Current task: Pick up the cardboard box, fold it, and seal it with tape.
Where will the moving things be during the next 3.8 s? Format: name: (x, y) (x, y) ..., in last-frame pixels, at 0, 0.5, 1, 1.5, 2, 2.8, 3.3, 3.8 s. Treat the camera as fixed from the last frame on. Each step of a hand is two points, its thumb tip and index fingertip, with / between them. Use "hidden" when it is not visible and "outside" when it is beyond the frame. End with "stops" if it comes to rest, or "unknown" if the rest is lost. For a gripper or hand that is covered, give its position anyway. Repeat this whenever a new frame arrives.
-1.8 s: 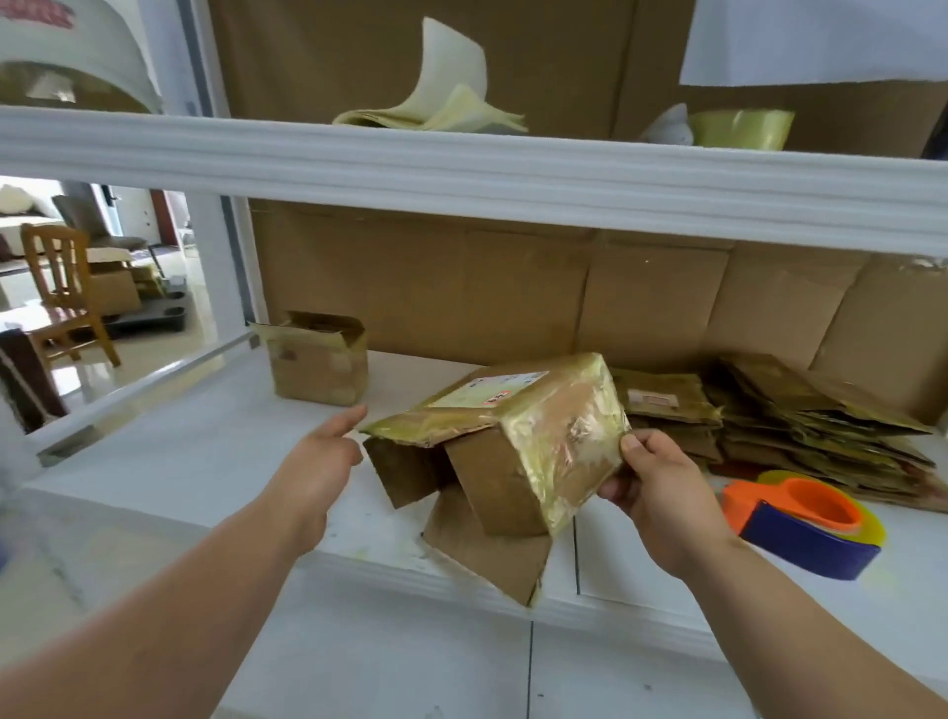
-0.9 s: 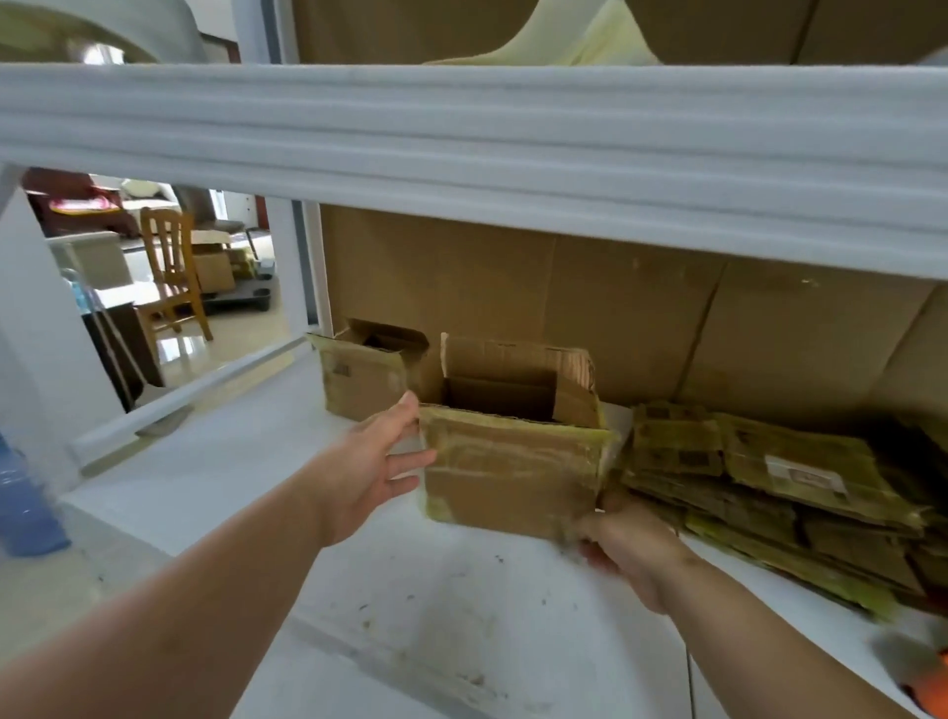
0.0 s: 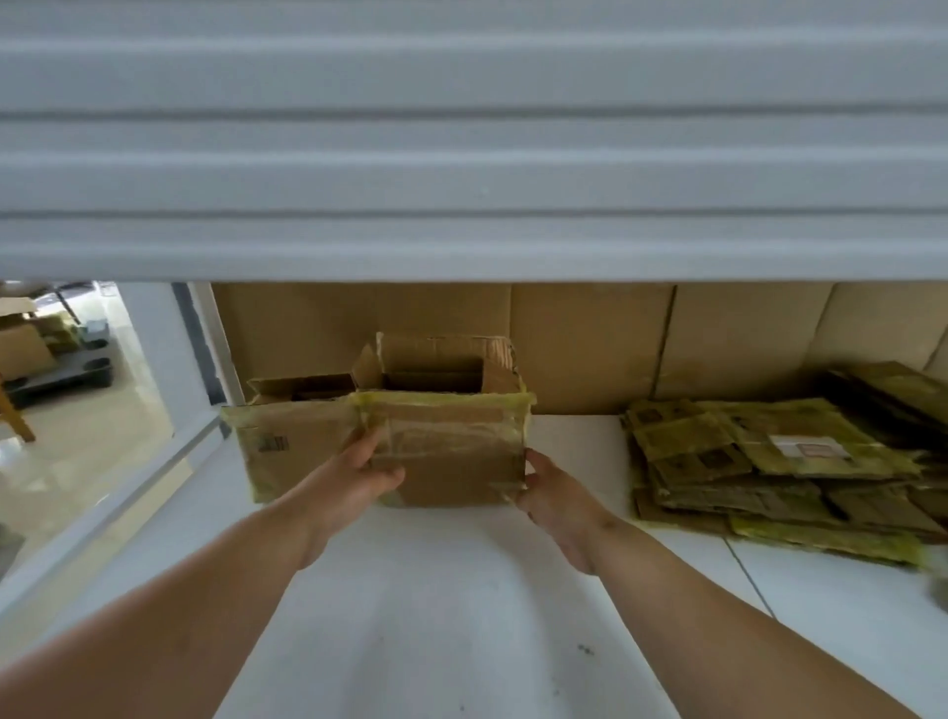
cardboard box with white shipping label: (770, 440) (770, 440) (770, 440) (752, 437) (778, 403) (880, 452) (934, 413) outside
flattened brown cardboard box: (770, 508) (770, 508) (770, 508) (770, 508) (770, 508) (748, 516) (798, 480) (862, 470)
left hand: (409, 464)/(382, 415) (449, 456)/(393, 428) (683, 496)/(655, 491) (728, 510)/(688, 485) (826, 447)/(679, 390) (801, 632)/(764, 552) (790, 533)/(708, 483) outside/(840, 434)
right hand: (497, 491)/(503, 455) (614, 516)/(596, 486) (846, 491)/(817, 439) (857, 461)/(824, 439) (908, 393)/(871, 381) outside outside outside

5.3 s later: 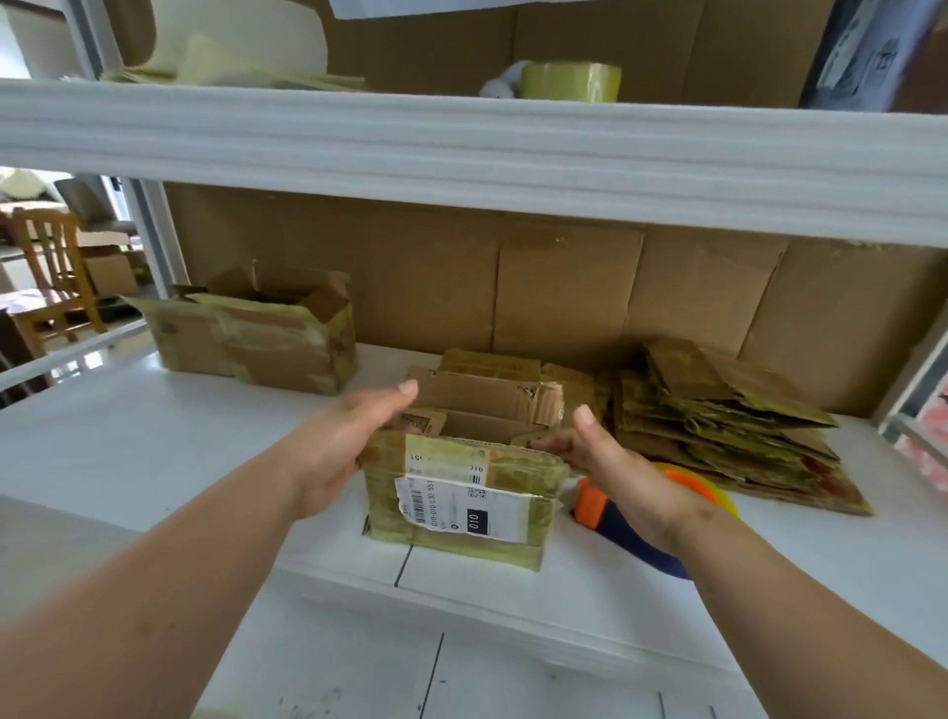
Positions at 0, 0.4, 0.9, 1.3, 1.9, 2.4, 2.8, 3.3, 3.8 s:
cardboard box with white shipping label: (467, 474) (463, 477) (463, 479) (466, 477) (465, 475) (489, 488) stops
orange and blue tape dispenser: (652, 519) (652, 519) (652, 519) (652, 519) (652, 519) (652, 519) (652, 519) (656, 508) (625, 415)
left hand: (431, 389)/(426, 414) (397, 448)/(401, 384) (410, 444)/(418, 408) (412, 442)/(420, 396) (429, 477)/(419, 400) (454, 488)/(434, 405) (439, 452)/(435, 406) (438, 460)/(439, 425) (445, 461)/(442, 428)
right hand: (574, 406)/(527, 443) (526, 463)/(556, 404) (523, 471)/(534, 417) (539, 458)/(531, 433) (541, 450)/(535, 418) (571, 456)/(565, 432) (571, 458)/(565, 434) (631, 531)/(654, 515) (623, 430)/(648, 421)

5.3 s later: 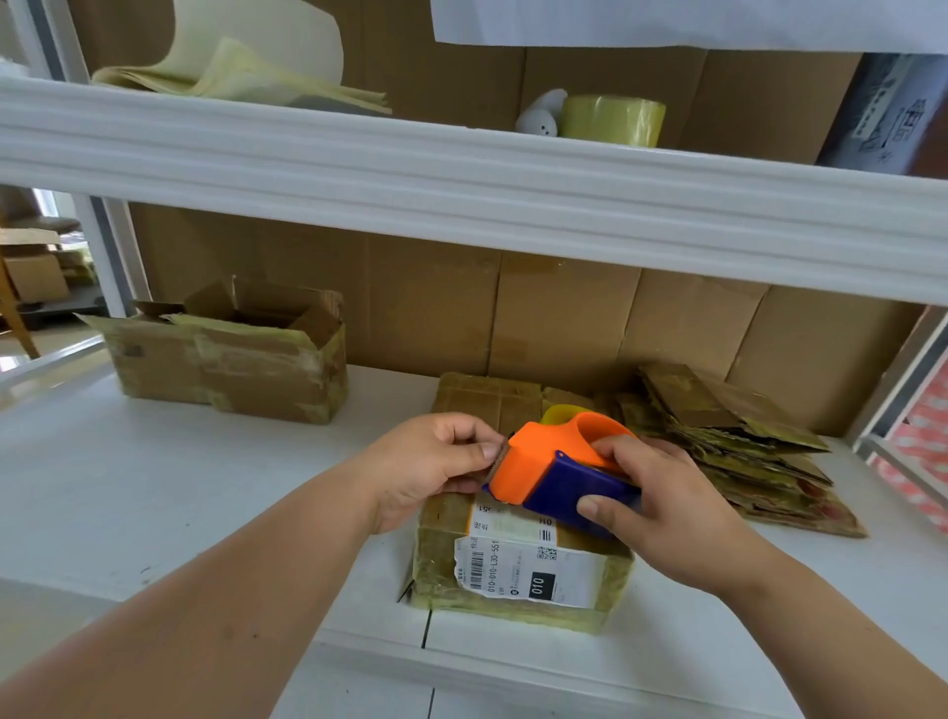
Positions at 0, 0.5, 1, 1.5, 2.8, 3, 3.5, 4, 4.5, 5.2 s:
orange and blue tape dispenser: (566, 471) (572, 462) (568, 455) (558, 436) (629, 467) (630, 466) (640, 478) (631, 485) (628, 492) (672, 472)
left hand: (497, 450)/(507, 454) (494, 431)/(514, 443) (489, 430)/(500, 437) (458, 424)/(476, 427) (377, 415)/(393, 423) (378, 421)/(394, 430) (409, 449)/(409, 458) (432, 494)/(424, 508) (418, 456)/(417, 434) (536, 566)/(501, 421)
right hand: (570, 501)/(577, 463) (580, 497)/(584, 464) (574, 476)/(570, 435) (559, 461)/(563, 427) (638, 464)/(636, 452) (636, 454)/(639, 447) (629, 448)/(641, 457) (631, 467)/(630, 466) (628, 484)/(628, 477) (644, 439)/(656, 447)

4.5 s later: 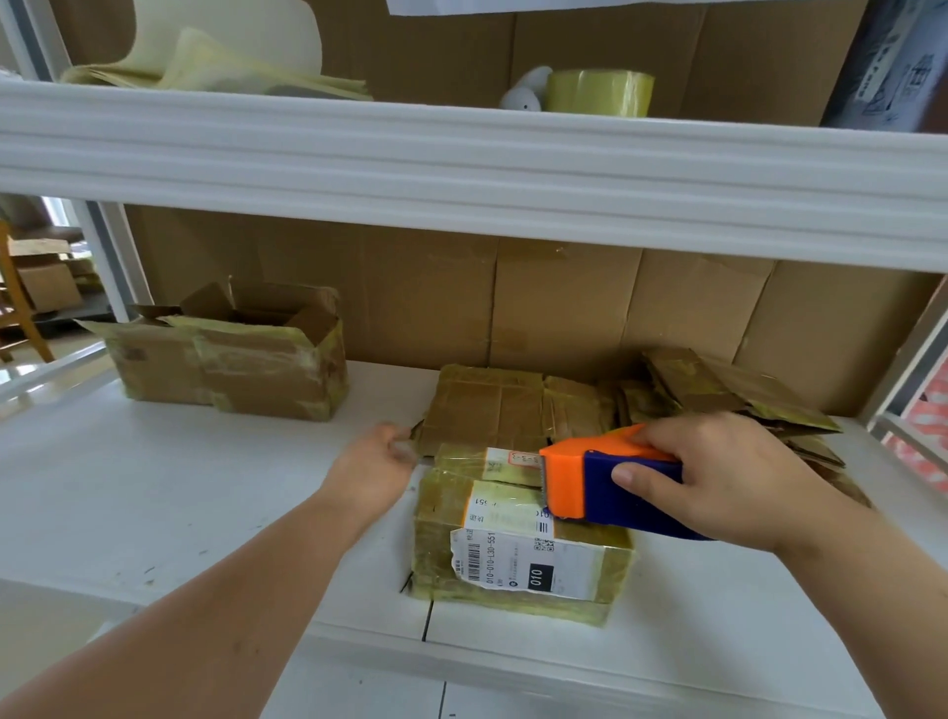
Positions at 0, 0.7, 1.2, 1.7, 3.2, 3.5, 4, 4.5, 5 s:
cardboard box with white shipping label: (521, 531) (534, 541) (547, 531) (540, 528) (549, 534) (548, 533) (551, 536) (545, 548) (512, 580)
orange and blue tape dispenser: (619, 480) (659, 457) (765, 516) (733, 541) (709, 544) (718, 562) (712, 539) (728, 555) (728, 555)
left hand: (413, 450)/(412, 427) (532, 557)/(495, 411) (537, 558)/(518, 422) (539, 559)/(501, 442) (614, 578)/(602, 465) (611, 574)/(603, 464) (622, 572)/(593, 455) (608, 579)/(585, 476) (465, 507)/(418, 483)
right hand: (619, 472)/(623, 465) (637, 425)/(651, 433) (749, 475)/(768, 505) (697, 489)/(706, 517) (656, 512)/(689, 520) (647, 504)/(697, 520) (688, 542)/(713, 529) (597, 505)/(618, 475) (582, 542)/(565, 521)

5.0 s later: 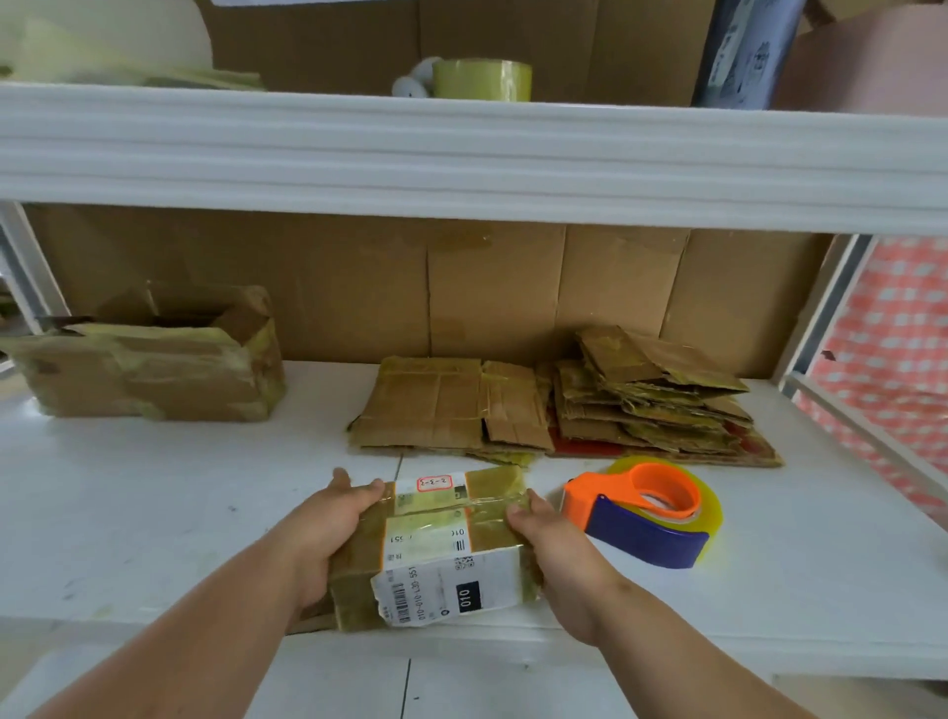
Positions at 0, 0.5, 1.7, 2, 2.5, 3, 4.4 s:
cardboard box with white shipping label: (432, 549) (436, 543) (460, 514) (448, 520) (398, 525) (399, 530) (406, 537)
orange and blue tape dispenser: (643, 511) (643, 511) (643, 511) (643, 511) (643, 511) (643, 511) (593, 495)
left hand: (391, 487)/(350, 470) (370, 515)/(370, 465) (419, 451)/(376, 420) (397, 453)/(378, 433) (361, 471)/(358, 457) (408, 530)/(400, 484) (417, 477)/(430, 479)
right hand: (505, 510)/(493, 493) (501, 528)/(508, 524) (469, 491)/(515, 480) (478, 496)/(489, 470) (392, 550)/(413, 488) (402, 547)/(423, 484) (598, 519)/(608, 507)

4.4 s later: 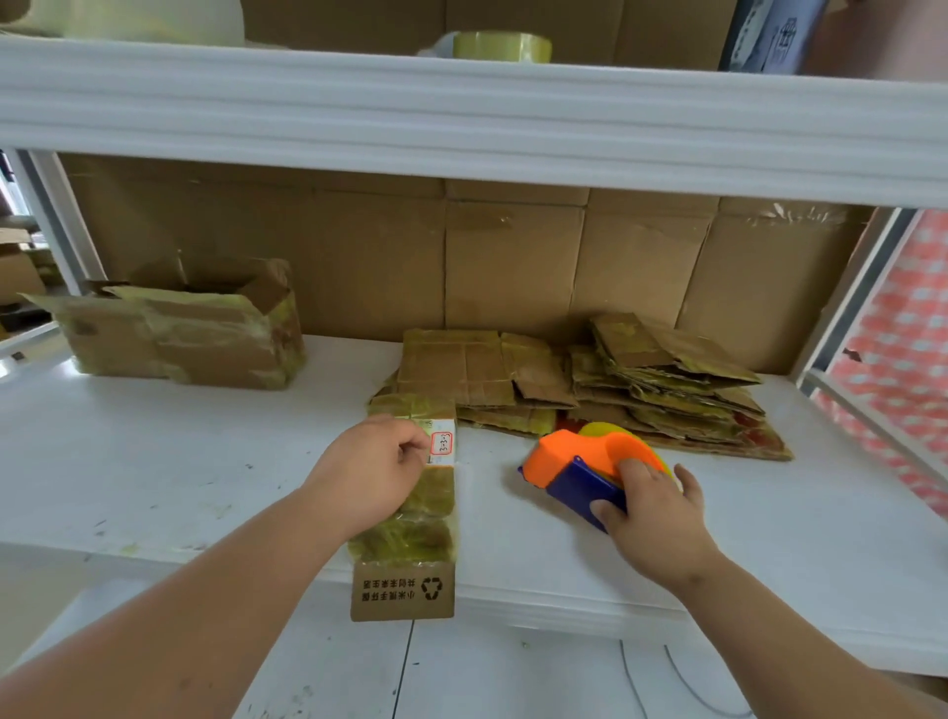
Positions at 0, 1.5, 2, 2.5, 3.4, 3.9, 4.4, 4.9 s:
orange and blue tape dispenser: (592, 471) (511, 479) (522, 481) (558, 489) (546, 509) (542, 508) (549, 511) (593, 517)
left hand: (421, 442)/(434, 445) (418, 426)/(425, 444) (321, 417)/(320, 436) (291, 470)/(295, 485) (339, 524)/(335, 544) (341, 541)/(327, 553) (442, 497)/(454, 451) (441, 498)/(452, 454)
right hand: (596, 495)/(607, 485) (508, 463)/(526, 450) (519, 460)/(535, 455) (528, 459)/(566, 472) (493, 483)/(551, 494) (488, 482)/(546, 492) (501, 485)/(560, 494) (546, 492)/(608, 499)

